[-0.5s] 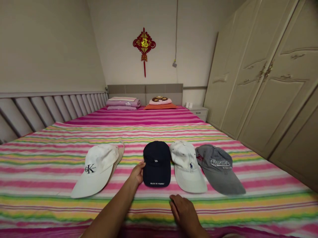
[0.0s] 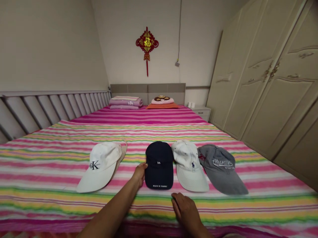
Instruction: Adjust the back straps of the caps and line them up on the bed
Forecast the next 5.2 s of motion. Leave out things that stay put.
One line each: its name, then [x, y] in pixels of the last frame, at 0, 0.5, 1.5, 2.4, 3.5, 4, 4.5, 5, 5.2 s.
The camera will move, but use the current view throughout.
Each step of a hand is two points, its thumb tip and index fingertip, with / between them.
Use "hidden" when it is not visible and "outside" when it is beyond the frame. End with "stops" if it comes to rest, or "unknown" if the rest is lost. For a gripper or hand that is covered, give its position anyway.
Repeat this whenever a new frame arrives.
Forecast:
navy baseball cap: [160, 165] [158, 166] [154, 170] stops
white CK baseball cap: [100, 165] [100, 165] [99, 164] [155, 196] [154, 207] [154, 207] [164, 207] [165, 223] [163, 232]
left hand: [150, 165]/[151, 163] [147, 166]/[148, 164] [91, 184]/[89, 184] outside/[147, 226] unknown
right hand: [175, 199]/[171, 196] [175, 200]/[172, 196] [175, 204]/[171, 198] [167, 198]/[159, 178] [182, 184]/[163, 187] [176, 187]/[163, 196] [187, 191]/[176, 193] [192, 207]/[188, 203] [196, 213]/[188, 208]

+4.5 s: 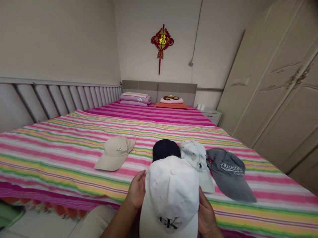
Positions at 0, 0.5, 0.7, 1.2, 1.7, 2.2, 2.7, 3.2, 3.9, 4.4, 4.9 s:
white CK baseball cap: [170, 198] [173, 211] [170, 219] [167, 229] [163, 236] outside outside outside outside outside outside
left hand: [145, 167]/[156, 167] [147, 181]/[152, 177] [151, 184]/[156, 183] [161, 192]/[158, 192] [161, 194]/[162, 195] [162, 196]/[162, 198] [163, 197]/[163, 199] [166, 198]/[164, 201] [167, 198]/[164, 200] [168, 200]/[164, 193] [166, 204]/[165, 195]
right hand: [195, 187]/[184, 188] [200, 202]/[195, 198] [204, 207]/[195, 202] [202, 201]/[197, 204] [184, 196]/[189, 211] [176, 198]/[184, 212] [177, 200]/[179, 212] [176, 200]/[179, 212] [175, 198]/[178, 210] [173, 198]/[177, 208] [174, 195]/[178, 206]

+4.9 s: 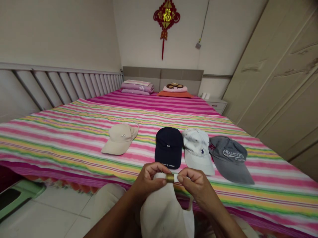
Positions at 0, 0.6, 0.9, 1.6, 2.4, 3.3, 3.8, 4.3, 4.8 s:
white CK baseball cap: [165, 213] [167, 214] [166, 215] [166, 213] [166, 214] [165, 207] [166, 202] [166, 200] [170, 192]
left hand: [169, 182]/[169, 174] [170, 182]/[172, 173] [170, 182]/[170, 173] [168, 179]/[167, 173] [168, 187]/[168, 177] [157, 165]/[156, 169] [150, 169]/[151, 172] [151, 164]/[152, 166] [152, 173]/[156, 173]
right hand: [177, 174]/[180, 183] [176, 175]/[179, 184] [177, 177]/[182, 176] [174, 179]/[179, 187] [172, 179]/[177, 185] [178, 178]/[173, 186] [186, 174]/[174, 169] [196, 186]/[180, 179] [195, 168]/[185, 169]

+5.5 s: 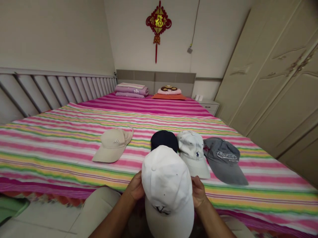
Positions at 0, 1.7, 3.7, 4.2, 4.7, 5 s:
white CK baseball cap: [168, 190] [179, 185] [247, 134] [254, 149] [261, 163] [261, 163]
beige baseball cap: [112, 145] [112, 145] [112, 145] [112, 145] [115, 144] [132, 151]
left hand: [150, 171]/[155, 171] [156, 175]/[170, 182] [124, 176]/[128, 169] [111, 165]/[112, 161] [113, 162]/[111, 157] [140, 187]/[135, 176]
right hand: [194, 177]/[182, 176] [202, 172]/[192, 173] [258, 161]/[256, 153] unknown

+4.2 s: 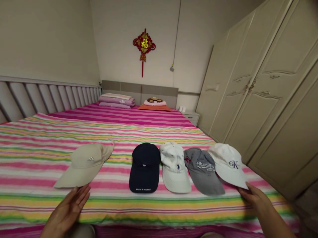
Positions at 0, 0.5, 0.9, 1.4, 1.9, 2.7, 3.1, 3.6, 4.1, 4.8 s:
white CK baseball cap: [225, 158] [232, 171] stops
beige baseball cap: [84, 165] [86, 163] [105, 170] [137, 201] [143, 229] outside outside outside outside outside
left hand: [80, 190]/[82, 185] [83, 186]/[81, 180] [113, 217]/[109, 202] outside [109, 212]/[118, 216] [127, 226]/[134, 216] [132, 207]/[132, 207] [141, 217]/[141, 219] [143, 222]/[145, 211] [134, 203]/[136, 200]

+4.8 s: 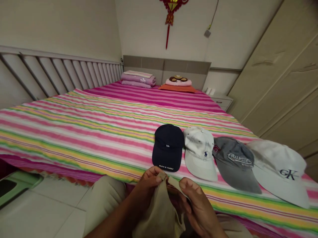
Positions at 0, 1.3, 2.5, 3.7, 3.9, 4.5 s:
beige baseball cap: [161, 215] [160, 235] outside outside outside outside
left hand: [162, 180]/[163, 177] [171, 199]/[170, 187] [172, 207]/[171, 193] [170, 205]/[169, 191] [169, 204]/[168, 190] [169, 196]/[164, 199]
right hand: [181, 181]/[184, 193] [175, 192]/[180, 203] [178, 199]/[185, 199] [175, 203]/[184, 199] [176, 203]/[185, 200] [166, 208]/[171, 210]

